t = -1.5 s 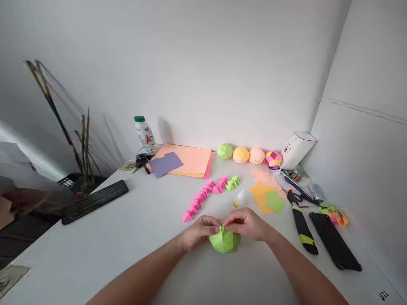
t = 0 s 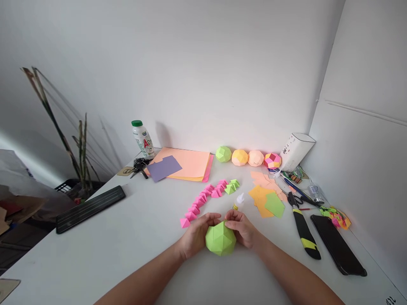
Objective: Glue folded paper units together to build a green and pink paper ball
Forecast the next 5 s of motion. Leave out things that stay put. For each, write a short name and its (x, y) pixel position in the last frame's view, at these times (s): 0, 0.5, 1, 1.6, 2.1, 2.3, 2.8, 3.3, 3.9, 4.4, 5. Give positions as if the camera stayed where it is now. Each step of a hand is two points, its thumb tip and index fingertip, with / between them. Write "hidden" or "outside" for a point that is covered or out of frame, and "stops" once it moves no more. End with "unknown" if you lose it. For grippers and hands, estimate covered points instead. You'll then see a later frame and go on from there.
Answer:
partly built green paper ball: (221, 239) (222, 232) (223, 231) (218, 231) (219, 225) (219, 225) (220, 225) (219, 224) (223, 230) (225, 243) (222, 245)
left hand: (211, 213)/(220, 218) (211, 217)/(222, 216) (215, 225)/(228, 224) (213, 220)/(215, 210) (215, 226)/(222, 213) (216, 227)/(222, 213) (215, 226)/(223, 214) (212, 216)/(221, 209) (215, 222)/(220, 208) (222, 239)/(223, 232) (220, 239)/(214, 242)
right hand: (225, 224)/(227, 221) (229, 217)/(231, 215) (231, 217)/(231, 214) (227, 222)/(228, 221) (230, 217)/(230, 219) (229, 221)/(229, 220) (228, 222)/(230, 224) (228, 217)/(228, 223) (231, 217)/(233, 226) (228, 226)/(231, 230) (234, 205)/(229, 209)

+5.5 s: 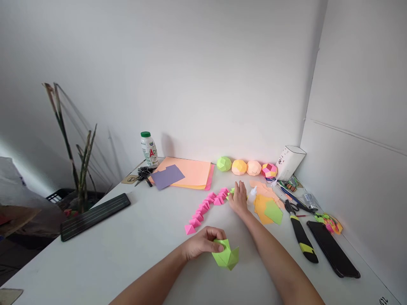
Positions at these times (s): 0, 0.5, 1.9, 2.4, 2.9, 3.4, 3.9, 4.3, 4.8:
small clear glue bottle: (253, 194) (253, 194) (249, 223) (246, 228) (248, 234) (246, 236) (244, 232) (242, 227) (245, 200)
stack of folded green paper units: (231, 192) (229, 218) (230, 214) stops
right hand: (231, 193)/(232, 183) (228, 219)/(225, 211) (250, 228)/(247, 222) (248, 234)/(244, 228) (253, 244)/(242, 234) (252, 248)/(242, 239) (249, 242)/(240, 233) (246, 238)/(239, 228) (242, 206)/(246, 201)

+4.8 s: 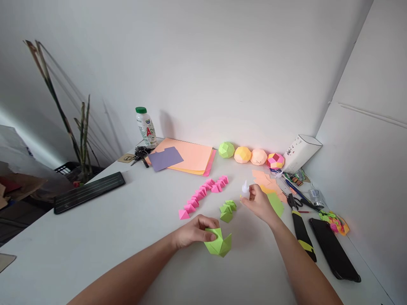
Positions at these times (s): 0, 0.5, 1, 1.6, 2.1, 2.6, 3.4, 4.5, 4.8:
folded green paper unit: hidden hidden (225, 216) (224, 221) (225, 223) (225, 226) (222, 229) (222, 231) (220, 232)
left hand: (216, 240)/(216, 241) (216, 239)/(216, 241) (216, 241)/(215, 242) (217, 243)/(218, 242) (217, 241)/(218, 240) (218, 240)/(218, 239) (217, 238)/(212, 239) (216, 241)/(210, 240) (216, 242)/(207, 239)
right hand: (242, 197)/(246, 192) (240, 194)/(246, 190) (229, 213)/(231, 215) (225, 218)/(227, 221) (226, 220)/(227, 223) (225, 221)/(226, 225) (223, 224)/(227, 228) (221, 231)/(226, 234) (219, 232)/(224, 236)

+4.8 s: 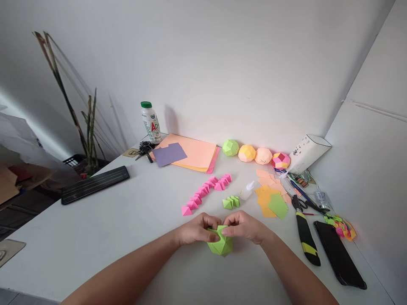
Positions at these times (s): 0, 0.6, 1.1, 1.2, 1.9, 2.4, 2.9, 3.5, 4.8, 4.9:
partly built green paper ball: (221, 242) (223, 232) (221, 211) (220, 209) (221, 206) (218, 206) (213, 207) stops
small clear glue bottle: (247, 191) (247, 191) (247, 191) (247, 191) (247, 191) (247, 191) (247, 191) (249, 190) (229, 220) (229, 221)
folded green paper unit: (223, 231) (226, 223) hidden hidden hidden hidden hidden hidden hidden hidden
left hand: (218, 240)/(210, 237) (214, 213)/(221, 215) (217, 216)/(226, 203) (216, 213)/(223, 200) (216, 209)/(226, 205) (219, 218)/(222, 209) (216, 208)/(218, 208) stops
right hand: (222, 232)/(227, 235) (225, 224)/(233, 227) (229, 208)/(234, 217) (228, 208)/(231, 216) (227, 206)/(229, 214) (225, 208)/(227, 217) (231, 214)/(243, 222) (245, 193)/(245, 188) (228, 228)/(225, 218) (228, 229)/(224, 219)

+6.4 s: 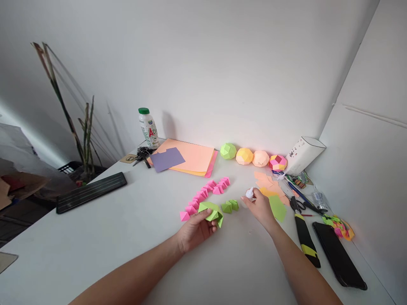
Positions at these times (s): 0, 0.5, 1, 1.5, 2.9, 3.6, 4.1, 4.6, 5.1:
folded green paper unit: hidden hidden (227, 206) (222, 225) (218, 224) (218, 224) (217, 224) (218, 227) (218, 228)
right hand: (243, 196)/(247, 197) (239, 219)/(242, 226) (231, 208)/(229, 211) (225, 227)/(224, 235) (221, 226)/(224, 237) (221, 225)/(222, 235) (221, 225)/(222, 235) (221, 226)/(224, 236) (221, 226)/(225, 237)

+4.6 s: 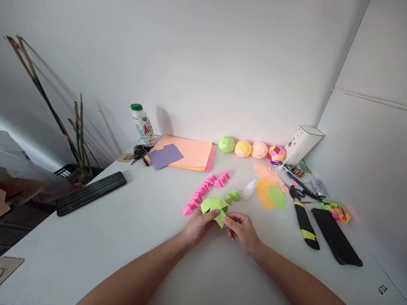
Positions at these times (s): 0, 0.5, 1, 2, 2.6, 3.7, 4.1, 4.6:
partly built green paper ball: (215, 206) (215, 207) (215, 207) (218, 214) (216, 211) stops
small clear glue bottle: (249, 190) (249, 190) (249, 190) (249, 191) (242, 218) stops
right hand: (224, 217)/(227, 227) (224, 217)/(228, 227) (223, 218)/(225, 227) (244, 195)/(245, 187) (245, 226)/(236, 214) (244, 223)/(237, 214) stops

